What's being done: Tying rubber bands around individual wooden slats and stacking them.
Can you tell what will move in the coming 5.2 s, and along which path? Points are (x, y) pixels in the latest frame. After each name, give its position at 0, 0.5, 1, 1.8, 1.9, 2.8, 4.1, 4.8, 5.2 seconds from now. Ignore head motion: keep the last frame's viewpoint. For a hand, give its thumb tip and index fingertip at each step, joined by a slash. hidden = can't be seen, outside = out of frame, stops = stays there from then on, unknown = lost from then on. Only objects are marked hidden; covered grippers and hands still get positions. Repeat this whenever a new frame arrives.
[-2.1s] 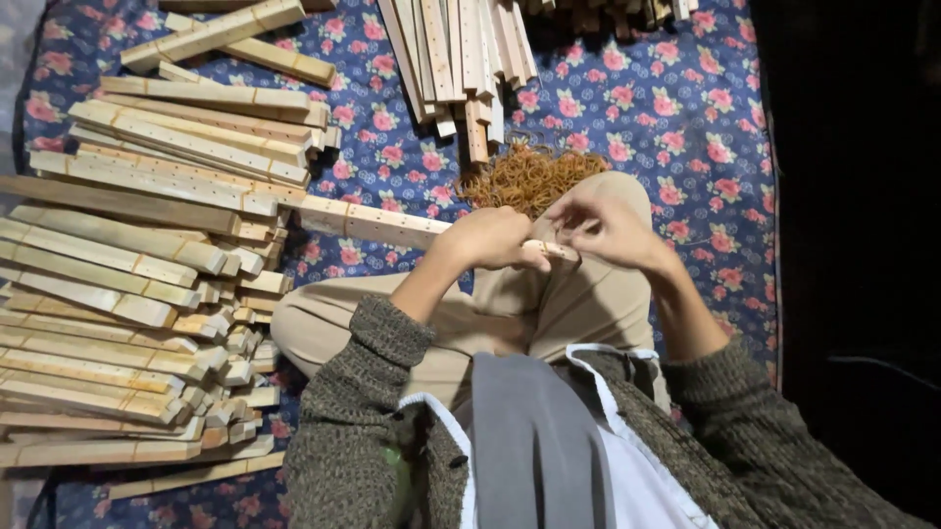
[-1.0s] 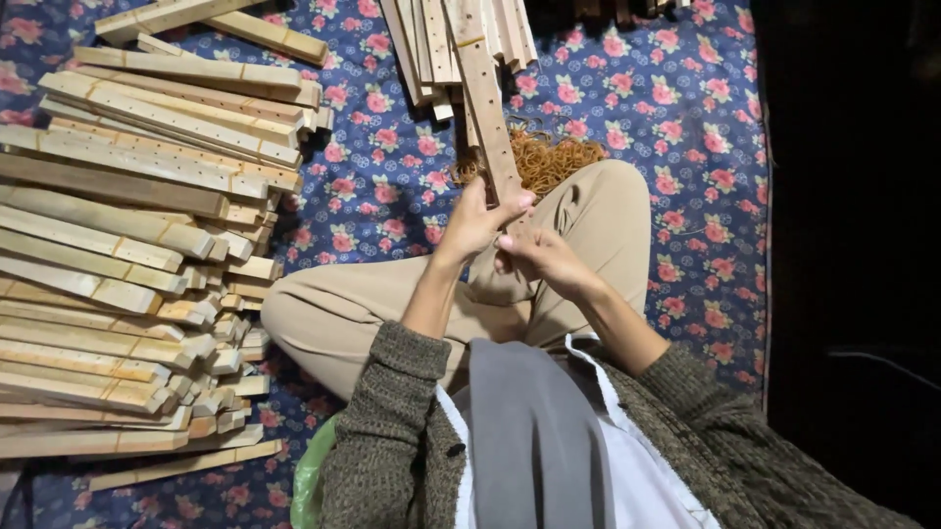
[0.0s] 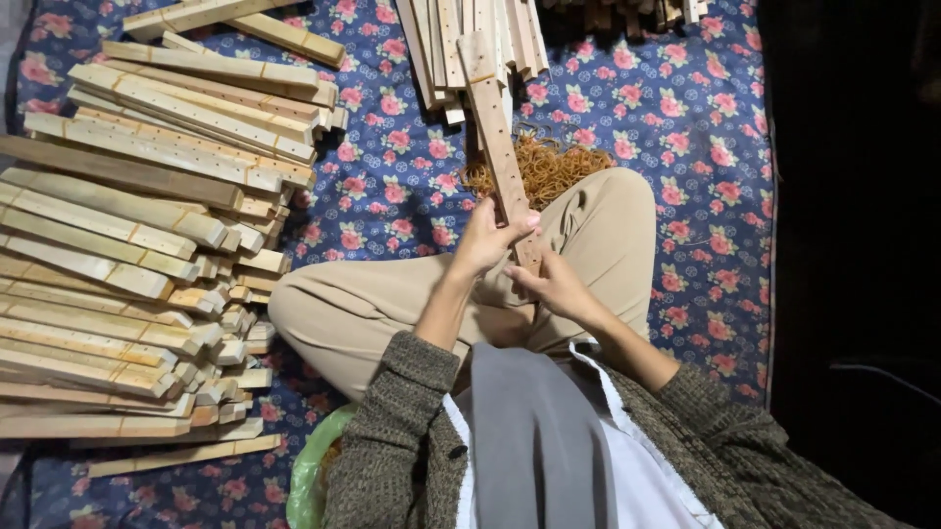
pinkish-brown drilled wooden slat pair: (500, 156) (501, 174) (498, 166) (430, 145) (382, 117) (186, 54) (192, 77) stops
pale beige wooden slat pair: hidden hidden hidden hidden hidden hidden (391, 55) (445, 125) (515, 202)
left hand: (541, 223)/(520, 203) (538, 224)/(520, 212) (535, 221)/(516, 209) (490, 196)/(447, 179) (440, 170)/(389, 152) (267, 76)/(229, 58) (422, 84)/(421, 87) (448, 159)/(454, 150) (492, 266)/(486, 218)
right hand: (505, 273)/(516, 285) (526, 254)/(532, 245) (523, 271)/(535, 285) (479, 233)/(484, 209) (441, 192)/(436, 150) (265, 80)/(232, 50) (435, 129)/(435, 132) (455, 211)/(465, 185) (564, 166)/(590, 117)

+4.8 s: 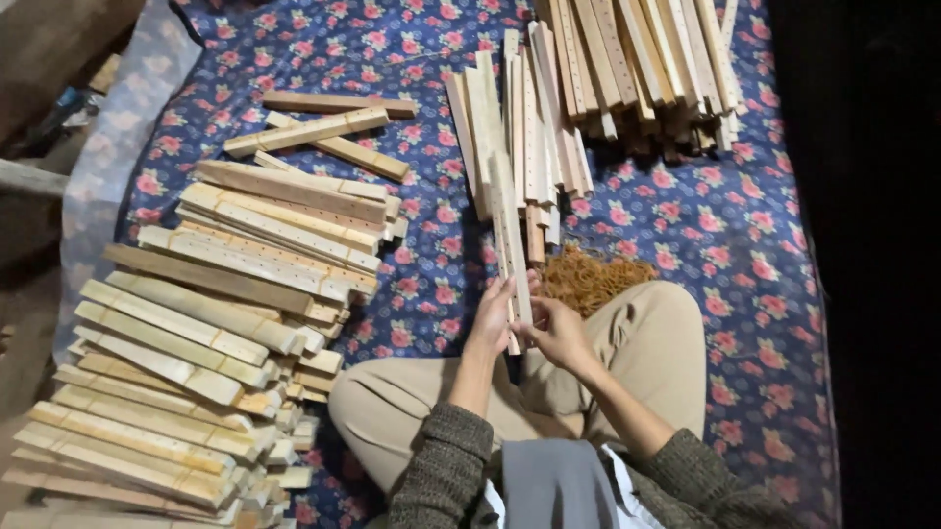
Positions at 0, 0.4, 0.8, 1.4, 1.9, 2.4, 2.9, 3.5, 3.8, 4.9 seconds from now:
pale beige wooden slat pair: (510, 250) (581, 335) (556, 397) (555, 402) (553, 407) (533, 407) (520, 406) (542, 412) (513, 426) (543, 443)
tan rubber band: hidden hidden hidden hidden hidden hidden hidden (627, 353) (596, 367) (594, 395)
left hand: (511, 279)/(516, 268) (557, 396)/(552, 348) (525, 441)/(529, 395) (518, 440)/(525, 405) (525, 450)/(523, 412) (586, 368)/(582, 368) (582, 368)/(576, 371) (590, 373)/(594, 372) (570, 382)/(571, 382) (611, 429)/(593, 409)
right hand: (517, 331)/(527, 305) (631, 309)/(654, 260) (619, 360)/(643, 305) (635, 350)/(635, 321) (632, 351)/(633, 326) (595, 351)/(598, 326) (586, 258)/(591, 257) (631, 345)/(630, 321) (655, 328)/(654, 315) (652, 370)/(630, 340)

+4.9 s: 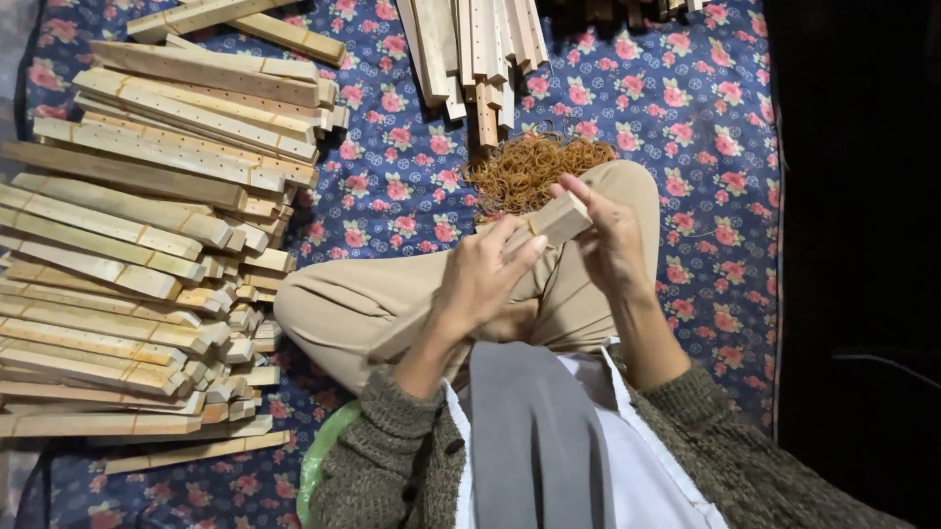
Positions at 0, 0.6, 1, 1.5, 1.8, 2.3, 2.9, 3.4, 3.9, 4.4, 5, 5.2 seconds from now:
pale beige wooden slat pair: (482, 279) (450, 209) (492, 189) (509, 218) (515, 243) (505, 258) (492, 248) (490, 243) (470, 257) (485, 234) (433, 246) (471, 184)
tan rubber band: (532, 228) (523, 265) (520, 304) hidden hidden hidden (456, 325) hidden hidden hidden (339, 242) (405, 122)
tan rubber band: hidden hidden hidden hidden hidden hidden hidden (538, 200) (531, 200) (502, 173) (546, 245) (534, 251)
left hand: (542, 246)/(529, 239) (492, 181)/(477, 117) (510, 183)/(495, 173) (543, 228)/(505, 200) (526, 260)/(510, 224) (517, 285)/(502, 258) (513, 197)/(518, 202) (502, 192)/(510, 204) (514, 227)/(517, 217) (489, 181)/(481, 152) (533, 262)/(520, 224) (509, 198)/(514, 134)
right hand: (591, 201)/(573, 178) (529, 284)/(523, 284) (498, 276)/(501, 281) (541, 213)/(537, 185) (561, 176)/(580, 121) (542, 224)/(555, 185) (584, 127)/(589, 123) (546, 191)/(549, 180) (533, 226)/(532, 169) (613, 210)/(613, 184) (540, 273)/(532, 242) (523, 260)/(525, 266)

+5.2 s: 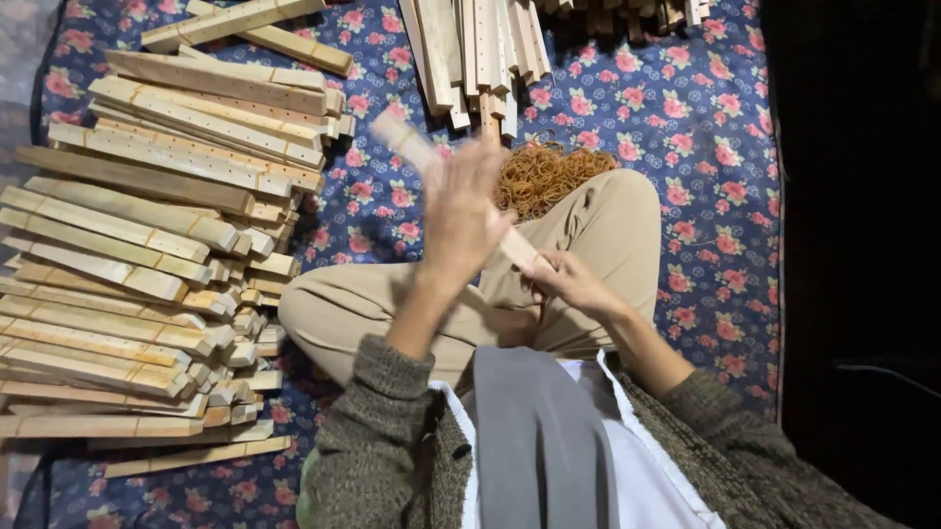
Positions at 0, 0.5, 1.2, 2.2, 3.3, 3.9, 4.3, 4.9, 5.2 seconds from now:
pale beige wooden slat pair: (468, 198) (499, 186) (502, 190) (183, 106) (172, 127) stops
cream wooden slat pair with yellow edge: hidden hidden hidden hidden (410, 108) (410, 116) (459, 180) (457, 250) (456, 255)
tan rubber band: (401, 140) (475, 98) (478, 98) (93, 72) (79, 91) stops
tan rubber band: (532, 263) hidden hidden hidden (253, 153) stops
left hand: (506, 211)/(508, 149) (523, 236)/(505, 215) (524, 239)/(508, 218) (254, 132)/(206, 128) (424, 129)/(416, 117) (420, 136)/(417, 149) (468, 231)/(456, 198) (479, 254)/(461, 220) (481, 261)/(463, 225)
right hand: (521, 271)/(523, 277) (500, 254)/(513, 274) (518, 250)/(505, 270) (262, 157)/(250, 127) (441, 174)/(455, 167) (436, 177)/(444, 148) (475, 188)/(488, 155) (527, 185)/(533, 150) (527, 188)/(536, 157)

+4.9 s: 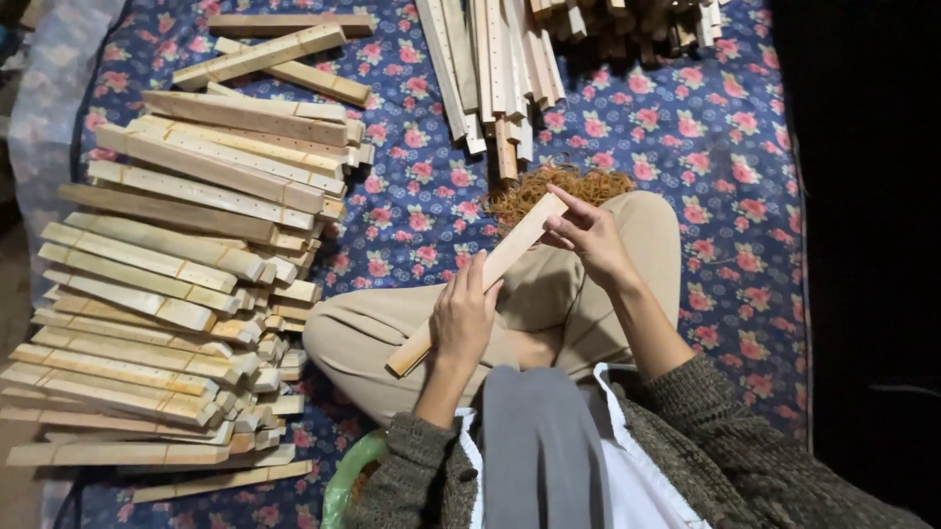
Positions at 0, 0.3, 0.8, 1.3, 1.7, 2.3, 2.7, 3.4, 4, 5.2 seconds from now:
cream wooden slat pair with yellow edge: (478, 282) (477, 287) (475, 287) (469, 300) (469, 306) (479, 297) (504, 300) (460, 303) (502, 328) (469, 208)
tan rubber band: hidden hidden hidden hidden hidden hidden (549, 263) (487, 253) (535, 294) (517, 315)
left hand: (499, 286)/(481, 253) (501, 293)/(483, 258) (531, 245)/(518, 249) (523, 255)/(518, 264) (515, 261)/(516, 265) (514, 247)/(518, 248) (536, 261)/(545, 264) (479, 274)/(479, 269) (536, 311)/(531, 292) (498, 208)/(487, 199)
right hand: (546, 220)/(551, 185) (546, 222)/(554, 191) (549, 220)/(554, 194) (556, 167)/(559, 172) (554, 167)/(558, 169) (528, 264)/(533, 255) (556, 244)/(541, 224) (536, 327)/(555, 318) (589, 238)/(571, 214) (502, 318)/(502, 329)

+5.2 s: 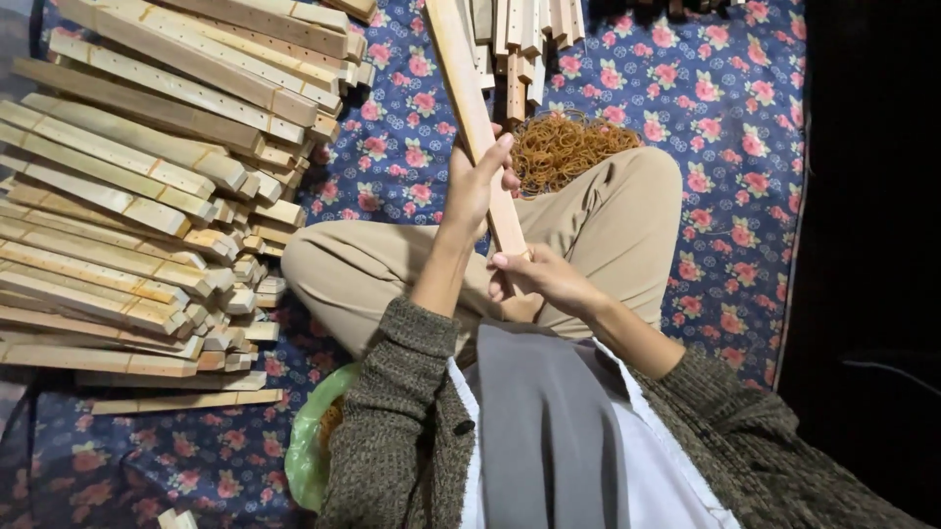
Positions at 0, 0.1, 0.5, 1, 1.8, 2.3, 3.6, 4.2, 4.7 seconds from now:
cream wooden slat pair with yellow edge: (476, 135) (485, 148) (495, 156) (509, 159) (497, 259) (462, 277) (486, 253) (465, 267) (468, 238)
tan rubber band: (513, 256) (512, 261) (508, 265) (504, 282) (429, 311) (386, 327) hidden (370, 308) (389, 315)
tan rubber band: hidden hidden hidden hidden hidden hidden (550, 203) (552, 208) (505, 194)
left hand: (508, 138)/(495, 129) (514, 142)/(503, 133) (520, 139)/(512, 131) (540, 157)/(527, 144) (506, 280)/(506, 260) (506, 239)/(503, 249) (504, 211)/(513, 218) (529, 243)/(523, 238) (496, 206)/(495, 210)
right hand: (497, 257)/(495, 270) (491, 259)/(489, 271) (527, 244)/(483, 257) (536, 246)/(513, 258) (556, 200)/(558, 169) (549, 124)/(557, 157) (550, 208)/(555, 182) (562, 217)/(561, 175) (534, 228)/(543, 193)

